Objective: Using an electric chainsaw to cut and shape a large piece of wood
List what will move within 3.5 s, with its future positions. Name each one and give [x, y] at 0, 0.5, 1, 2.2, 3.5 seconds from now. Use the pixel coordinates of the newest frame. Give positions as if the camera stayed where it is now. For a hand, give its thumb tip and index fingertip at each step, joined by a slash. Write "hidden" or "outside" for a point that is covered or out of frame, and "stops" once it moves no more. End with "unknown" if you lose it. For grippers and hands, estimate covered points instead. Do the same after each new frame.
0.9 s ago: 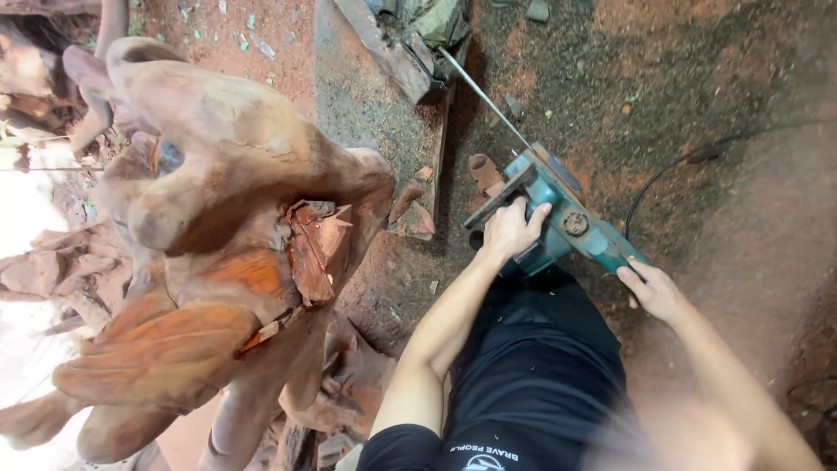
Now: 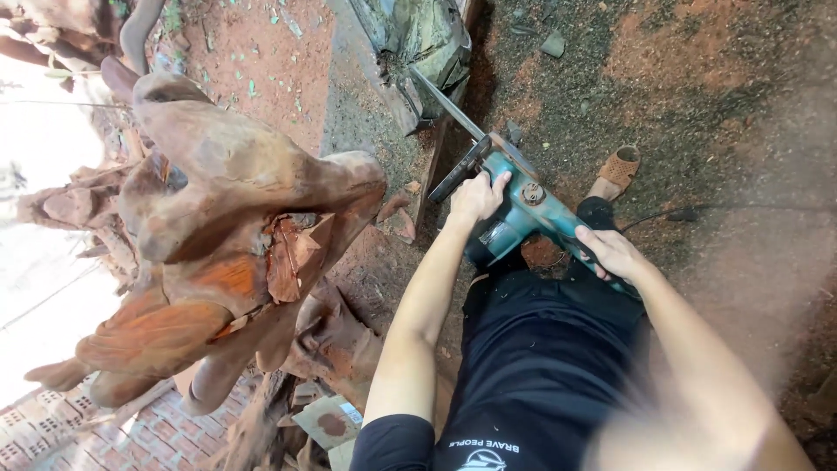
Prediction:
teal electric chainsaw: [521, 196] [522, 195] [513, 187] [518, 200] [537, 246]
left hand: [507, 173]/[491, 188] [508, 168]/[494, 180] [498, 160]/[483, 172] [504, 173]/[491, 184] [537, 281]/[529, 274]
right hand: [577, 229]/[581, 258] [579, 219]/[582, 250] [565, 214]/[568, 245] [574, 225]/[578, 255] [620, 212]/[619, 198]

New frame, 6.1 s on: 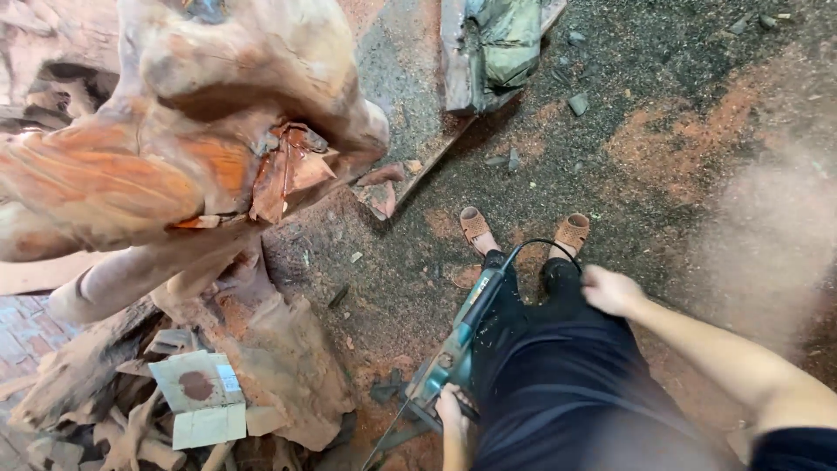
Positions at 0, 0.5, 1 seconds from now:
teal electric chainsaw: [449, 356] [443, 352] [417, 330]
left hand: [458, 387]/[454, 398] [448, 376]/[442, 382] [411, 345]/[399, 346]
right hand: [587, 295]/[589, 292] [673, 452]/[673, 434] [618, 449]/[630, 428]

